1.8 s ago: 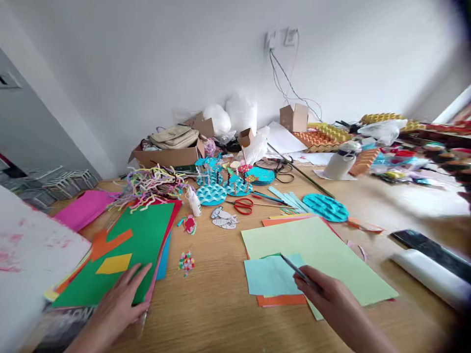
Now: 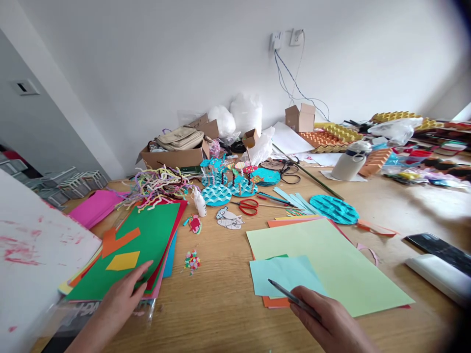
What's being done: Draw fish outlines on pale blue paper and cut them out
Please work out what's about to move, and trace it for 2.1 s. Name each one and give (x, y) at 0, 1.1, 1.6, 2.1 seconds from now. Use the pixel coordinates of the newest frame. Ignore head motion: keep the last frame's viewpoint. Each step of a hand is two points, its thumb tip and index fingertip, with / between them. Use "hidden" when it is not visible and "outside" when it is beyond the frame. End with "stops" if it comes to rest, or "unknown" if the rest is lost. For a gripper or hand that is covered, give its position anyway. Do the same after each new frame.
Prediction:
grey pen: (293, 298) (282, 305) (284, 311) (282, 310)
left hand: (143, 282)/(153, 265) (139, 274)/(139, 274) (147, 280)/(148, 281) (151, 283)/(145, 290)
right hand: (289, 301)/(294, 317) (280, 308)/(285, 324) (283, 313)/(285, 329) (286, 315)/(286, 329)

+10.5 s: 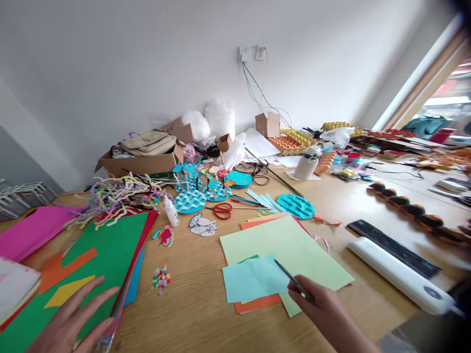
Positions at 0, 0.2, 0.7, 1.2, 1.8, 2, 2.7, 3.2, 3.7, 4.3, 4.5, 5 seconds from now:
grey pen: (293, 279) (290, 265) (270, 249) (269, 251) (276, 243) (277, 243) (273, 249) (272, 244) (272, 242) (279, 241) (279, 245) (282, 257)
pale blue paper sheet: (255, 278) (255, 278) (259, 280) (259, 283) (254, 286) (254, 289) (257, 296) (258, 285) (258, 281) (258, 284) (254, 286) (254, 286)
right hand: (286, 290)/(292, 300) (291, 278)/(290, 279) (275, 266)/(272, 256) (277, 262)/(274, 263) (276, 255)/(274, 256) (275, 254)/(274, 258) (274, 261)/(277, 266) (274, 253)/(278, 260) (275, 251)/(279, 259) (279, 255)/(278, 251) (279, 259)/(278, 257) (280, 265)/(278, 268)

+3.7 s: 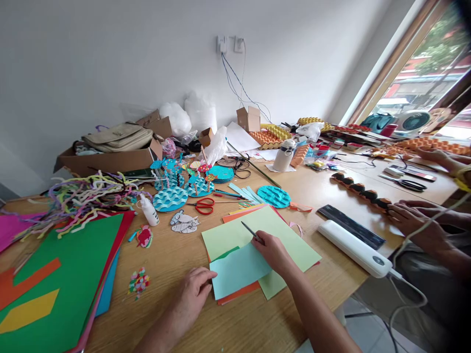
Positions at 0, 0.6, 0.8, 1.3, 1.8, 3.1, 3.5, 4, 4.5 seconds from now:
grey pen: (252, 232) (259, 231) (258, 235) (260, 246) (219, 223) (194, 209) (194, 206) (185, 217) (184, 215)
small rounded white paper template: hidden hidden hidden hidden hidden hidden (185, 225) (180, 238) (181, 232)
left hand: (207, 287)/(220, 279) (179, 226)/(180, 217) (183, 219)/(181, 214) (187, 227)/(188, 220) (183, 225)/(188, 220) (182, 233)/(186, 223) (179, 221)/(181, 215) (178, 235)/(180, 225) (178, 232)/(183, 221)
right hand: (255, 241)/(258, 247) (259, 243)/(258, 240) (258, 247)/(258, 245) (259, 254)/(258, 256) (222, 237)/(221, 236) (192, 221)/(195, 220) (193, 218)/(193, 221) (191, 228)/(194, 220) (192, 220)/(193, 220)

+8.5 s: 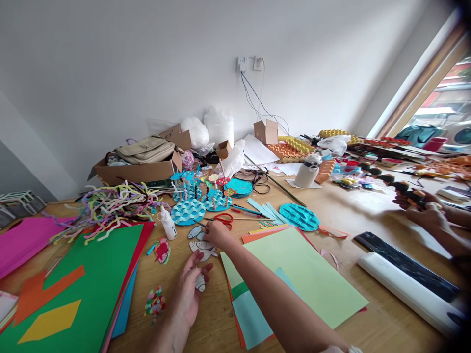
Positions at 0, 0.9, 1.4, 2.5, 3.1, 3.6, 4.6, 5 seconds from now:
grey pen: (199, 225) (208, 220) (211, 219) (268, 251) (252, 299) (248, 299) (279, 290) (261, 296)
small rounded white paper template: (199, 282) (199, 279) (198, 276) (209, 285) hidden hidden hidden hidden
black-outlined paper fish template: hidden (212, 229) (214, 233) (264, 269) (252, 318) (252, 319) (254, 318) (255, 311)
left hand: (203, 268)/(199, 250) (201, 265)/(198, 248) (200, 263)/(196, 242) (224, 287)/(229, 278) (239, 348)/(258, 346) (222, 332)/(247, 324) (251, 311)/(251, 312) (230, 314)/(243, 318)
right hand: (206, 231)/(208, 227) (211, 228)/(213, 227) (210, 230)/(213, 229) (269, 273)/(263, 261) (263, 325)/(253, 313) (262, 318)/(252, 306) (274, 311)/(273, 308) (269, 320)/(260, 309)

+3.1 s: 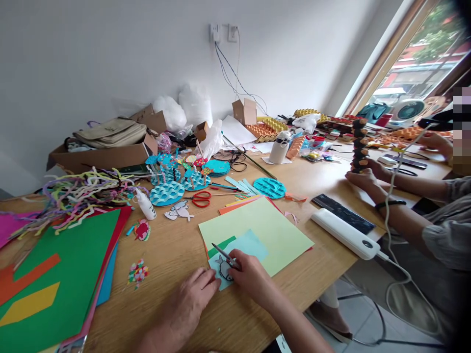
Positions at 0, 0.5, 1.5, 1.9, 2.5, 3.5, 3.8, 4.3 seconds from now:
grey pen: (225, 256) (222, 256) (245, 243) (233, 251) (226, 264) (218, 268) (219, 266) (234, 260)
left hand: (213, 290)/(227, 285) (199, 283)/(220, 273) (221, 262)/(222, 263) (205, 268)/(216, 270) (207, 298)/(219, 277) (211, 291)/(219, 271) stops
right hand: (233, 272)/(226, 265) (233, 268)/(225, 261) (239, 258)/(240, 257) (238, 267)/(231, 261) (234, 281)/(224, 276) (228, 279)/(223, 277) (229, 280)/(222, 270) (242, 276)/(235, 272)

